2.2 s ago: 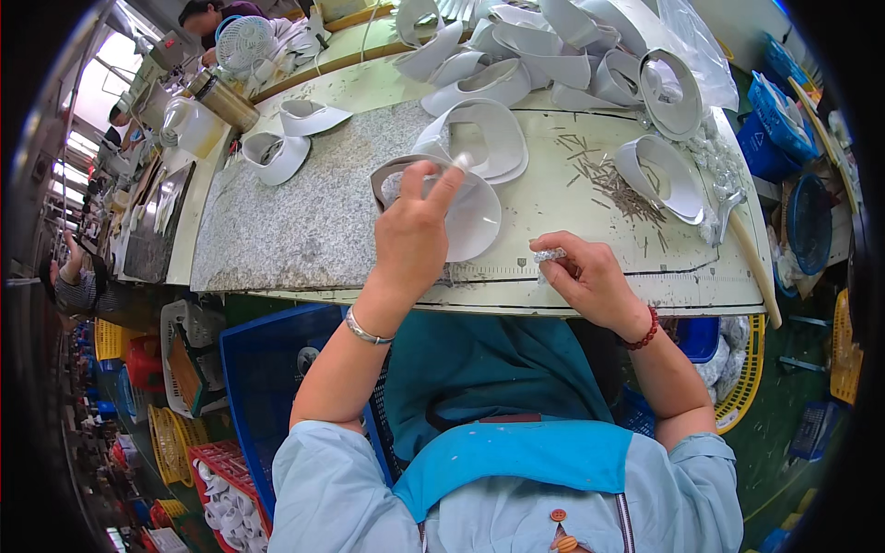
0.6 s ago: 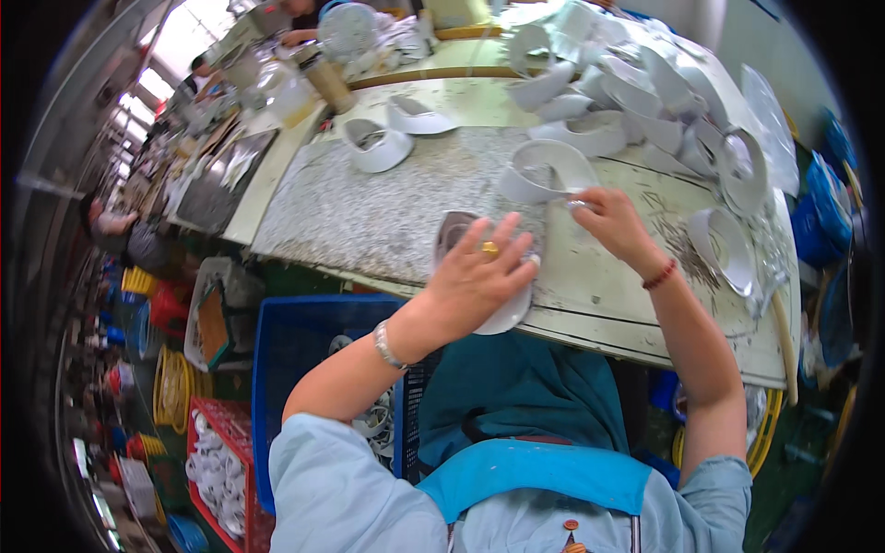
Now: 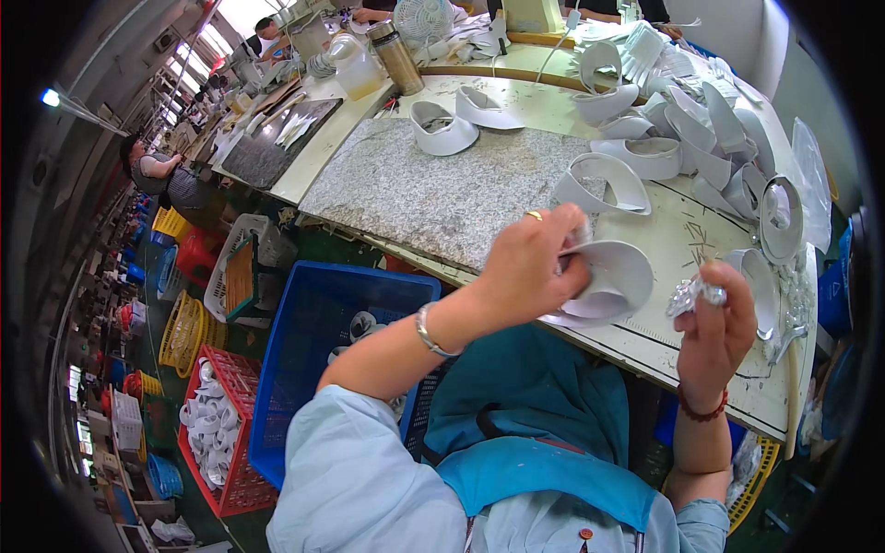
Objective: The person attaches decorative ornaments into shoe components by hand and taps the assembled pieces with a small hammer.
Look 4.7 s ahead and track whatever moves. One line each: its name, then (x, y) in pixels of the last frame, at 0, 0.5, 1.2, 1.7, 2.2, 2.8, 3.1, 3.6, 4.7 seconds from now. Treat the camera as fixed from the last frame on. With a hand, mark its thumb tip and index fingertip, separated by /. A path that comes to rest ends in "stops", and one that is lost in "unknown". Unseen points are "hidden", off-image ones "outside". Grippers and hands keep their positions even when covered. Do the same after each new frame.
white shoe upper: (597, 281) (640, 298) (642, 299) (634, 302) (633, 300) (636, 306) (634, 309) (635, 311) (637, 327)
silver bow ornament: (694, 294) (621, 332) (630, 312) (630, 307) (627, 315) (631, 311) (643, 301) (635, 302) (632, 349)
left hand: (577, 258)/(577, 237) (613, 292)/(624, 276) (622, 321)/(633, 294) (615, 310)/(618, 295) (619, 310)/(623, 293) (617, 317)/(616, 300) (613, 318)/(618, 302) (620, 322)/(616, 310) (622, 349)/(627, 330)
right hand: (694, 293)/(691, 264) (628, 342)/(618, 317) (636, 329)/(651, 279) (639, 325)/(647, 296) (638, 321)/(645, 315) (634, 329)/(647, 321) (643, 326)/(653, 320) (635, 329)/(645, 322) (639, 358)/(649, 327)

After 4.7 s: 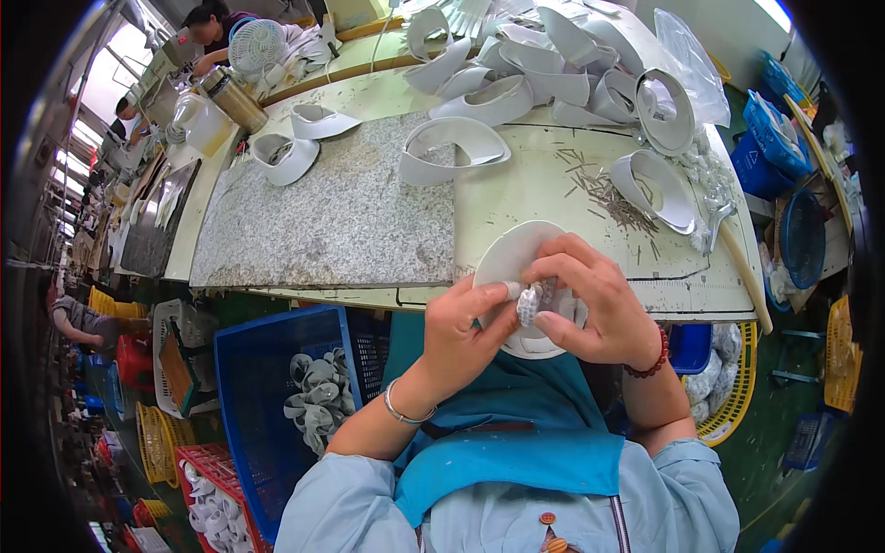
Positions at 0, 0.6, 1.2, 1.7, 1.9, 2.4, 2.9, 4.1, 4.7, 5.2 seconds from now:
white shoe upper: (526, 281) (535, 290) (532, 287) (532, 287) (537, 284) (555, 264) (541, 274) (547, 278) (547, 274) (555, 277)
silver bow ornament: (530, 304) (548, 302) (540, 291) (538, 293) (537, 294) (536, 290) (535, 285) (535, 287) (536, 284) (543, 283)
left hand: (521, 307)/(517, 287) (522, 308)/(524, 294) (517, 304)/(513, 274) (514, 307)/(516, 289) (514, 314)/(515, 288) (527, 327)/(531, 279) (521, 303)/(524, 268) (524, 296)/(531, 265) (530, 293)/(541, 262) (550, 297)/(543, 255)
right hand: (539, 311)/(536, 277) (543, 315)/(548, 292) (538, 300)/(544, 281) (536, 293)/(544, 283) (538, 294)/(546, 287) (539, 287)/(542, 267) (548, 286)/(548, 268) (549, 291)/(548, 285) (553, 287)/(551, 279) (565, 272)/(566, 260)

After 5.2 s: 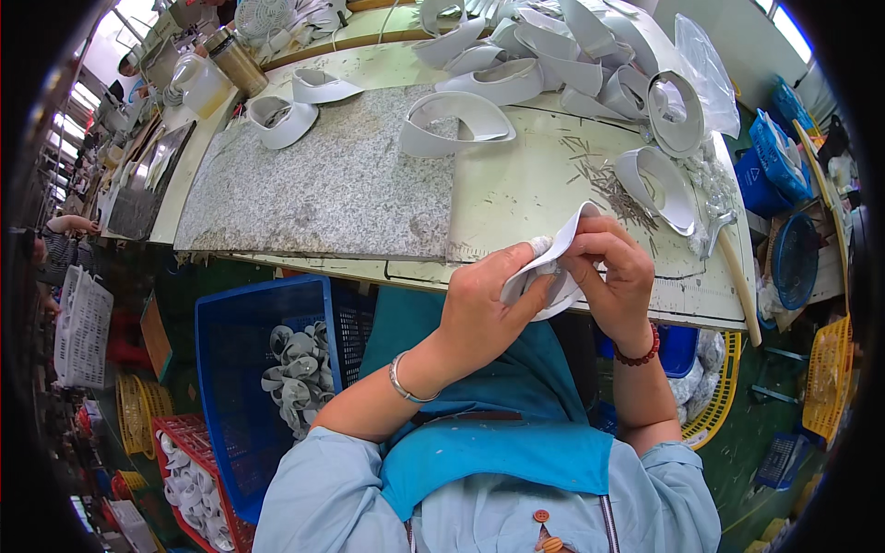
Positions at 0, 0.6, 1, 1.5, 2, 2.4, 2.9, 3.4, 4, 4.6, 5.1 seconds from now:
white shoe upper: (553, 263) (548, 264) (558, 265) (557, 264) (559, 267) (533, 266) (545, 266) (544, 264) (547, 275) (554, 279) (545, 278)
silver bow ornament: (540, 267) (548, 267) (549, 268) (551, 269) (557, 266) (538, 267) (537, 264) (545, 253) (544, 271) (549, 301) (542, 270)
left hand: (546, 282)/(543, 238) (535, 268)/(540, 256) (536, 276)/(540, 252) (533, 275)/(534, 246) (542, 263)/(551, 250) (524, 260)/(534, 247) (546, 285)/(541, 250) (541, 263)/(540, 253) (524, 277)/(536, 265) (529, 299)/(543, 263) (538, 288)/(539, 261)
right hand: (563, 258)/(566, 246) (559, 274)/(562, 255) (562, 269)/(567, 251) (559, 270)/(568, 259) (563, 275)/(573, 265) (553, 283)/(558, 255) (555, 268)/(562, 259) (565, 260)/(569, 238) (560, 273)/(565, 268) (561, 282)/(562, 280) (565, 269)/(592, 225)

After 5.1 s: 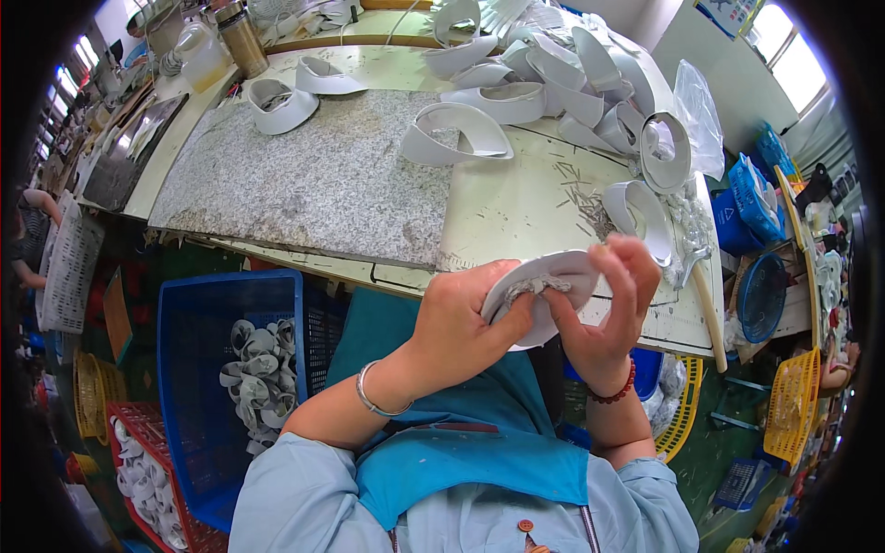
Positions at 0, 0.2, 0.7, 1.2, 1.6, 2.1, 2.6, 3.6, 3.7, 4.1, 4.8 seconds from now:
white shoe upper: (539, 294) (539, 297) (470, 236) (402, 205) (403, 204) (405, 203) (407, 199) (397, 198) (396, 198) (390, 201) (390, 210)
left hand: (532, 303)/(534, 277) (532, 296)/(537, 276) (454, 255)/(464, 226) (406, 270)/(392, 234) (402, 259)/(393, 234) (403, 242)/(405, 221) (399, 238)/(400, 228) (399, 242)/(400, 226) (397, 243)/(398, 226) (397, 242)/(394, 227) (372, 245)/(377, 228)
right hand: (556, 288)/(591, 248) (549, 289)/(576, 232) (483, 245)/(503, 231) (453, 249)/(433, 235) (431, 233)/(424, 217) (436, 229)/(434, 221) (435, 223)/(432, 213) (429, 236)/(415, 218) (427, 236)/(412, 217) (427, 241)/(407, 220) (697, 295)/(705, 272)

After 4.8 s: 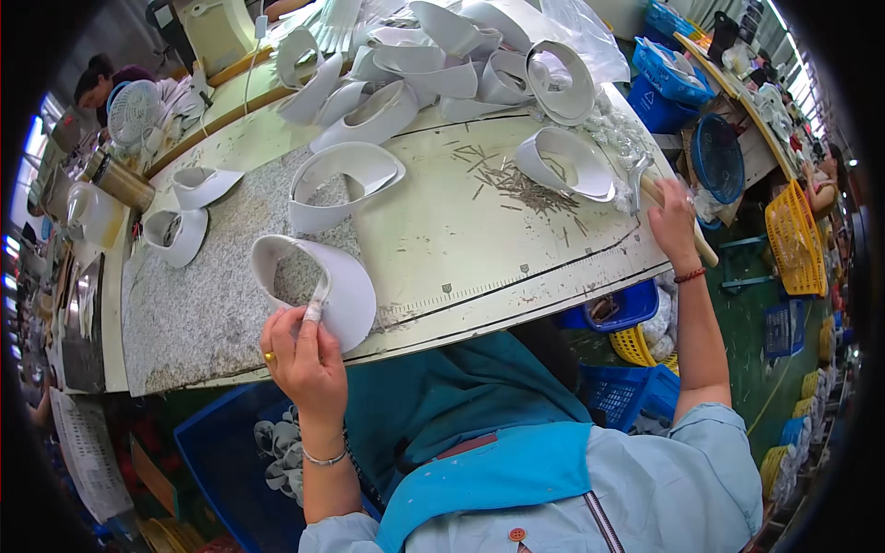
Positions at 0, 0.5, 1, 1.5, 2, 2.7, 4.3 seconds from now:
white shoe upper: (317, 288) (309, 289) (304, 287) (301, 287) (298, 291) (303, 295) (249, 273)
small hammer with wooden handle: (671, 210) (656, 197) (317, 281) (284, 301) (296, 310) (303, 320) (377, 280)
left hand: (318, 328)/(313, 312) (328, 321)/(321, 305) (347, 321)/(332, 303) (348, 320)/(332, 302) (349, 322)/(331, 305) (359, 318)/(341, 299) (299, 289)/(268, 264)
right hand: (659, 205)/(658, 178) (659, 167)/(642, 159) (370, 264)/(374, 253) (364, 272)/(360, 264) (373, 287)/(358, 276) (377, 275)/(374, 266) (444, 258)/(428, 248)

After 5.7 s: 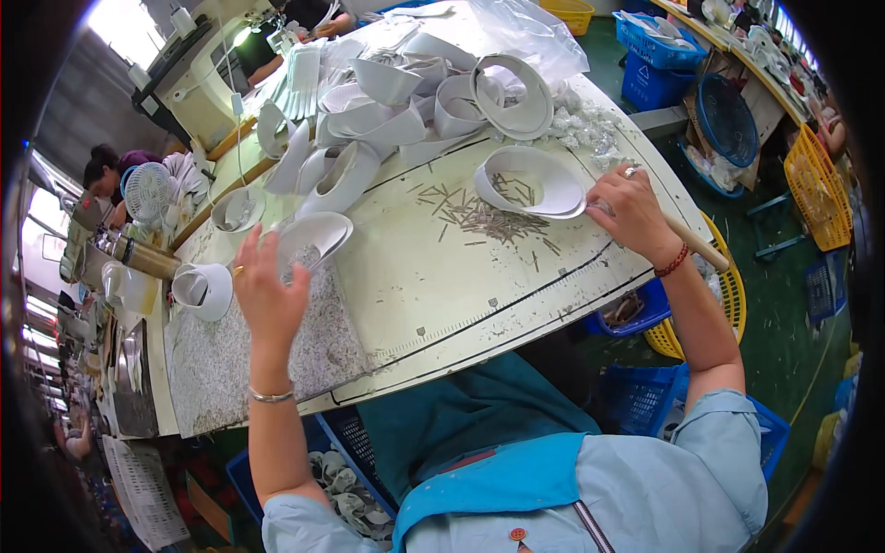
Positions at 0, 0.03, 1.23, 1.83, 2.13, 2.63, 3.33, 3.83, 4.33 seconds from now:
white shoe upper: (531, 182) (528, 185) (404, 254) stops
silver bow ornament: hidden hidden (470, 305) (482, 291) (492, 295) (494, 279) (473, 262) (477, 269) (474, 272)
thin metal pin: hidden hidden hidden (497, 217) (497, 216) (508, 203) (498, 241) (489, 261) (486, 262)
left hand: (296, 265)/(280, 231) (303, 263)/(287, 226) (377, 282)/(379, 244) (482, 304)/(476, 278) (499, 309)/(499, 295) (484, 279)/(488, 274) (462, 259)/(466, 262) (463, 268)/(477, 263) (462, 272)/(472, 266)
right hand: (589, 210)/(593, 201) (589, 213)/(593, 205) (502, 224)/(504, 208) (511, 216)/(509, 214) (511, 214)/(516, 216) (520, 211)/(514, 200) (508, 233)/(499, 235) (502, 269)/(491, 253) (499, 270)/(490, 257)

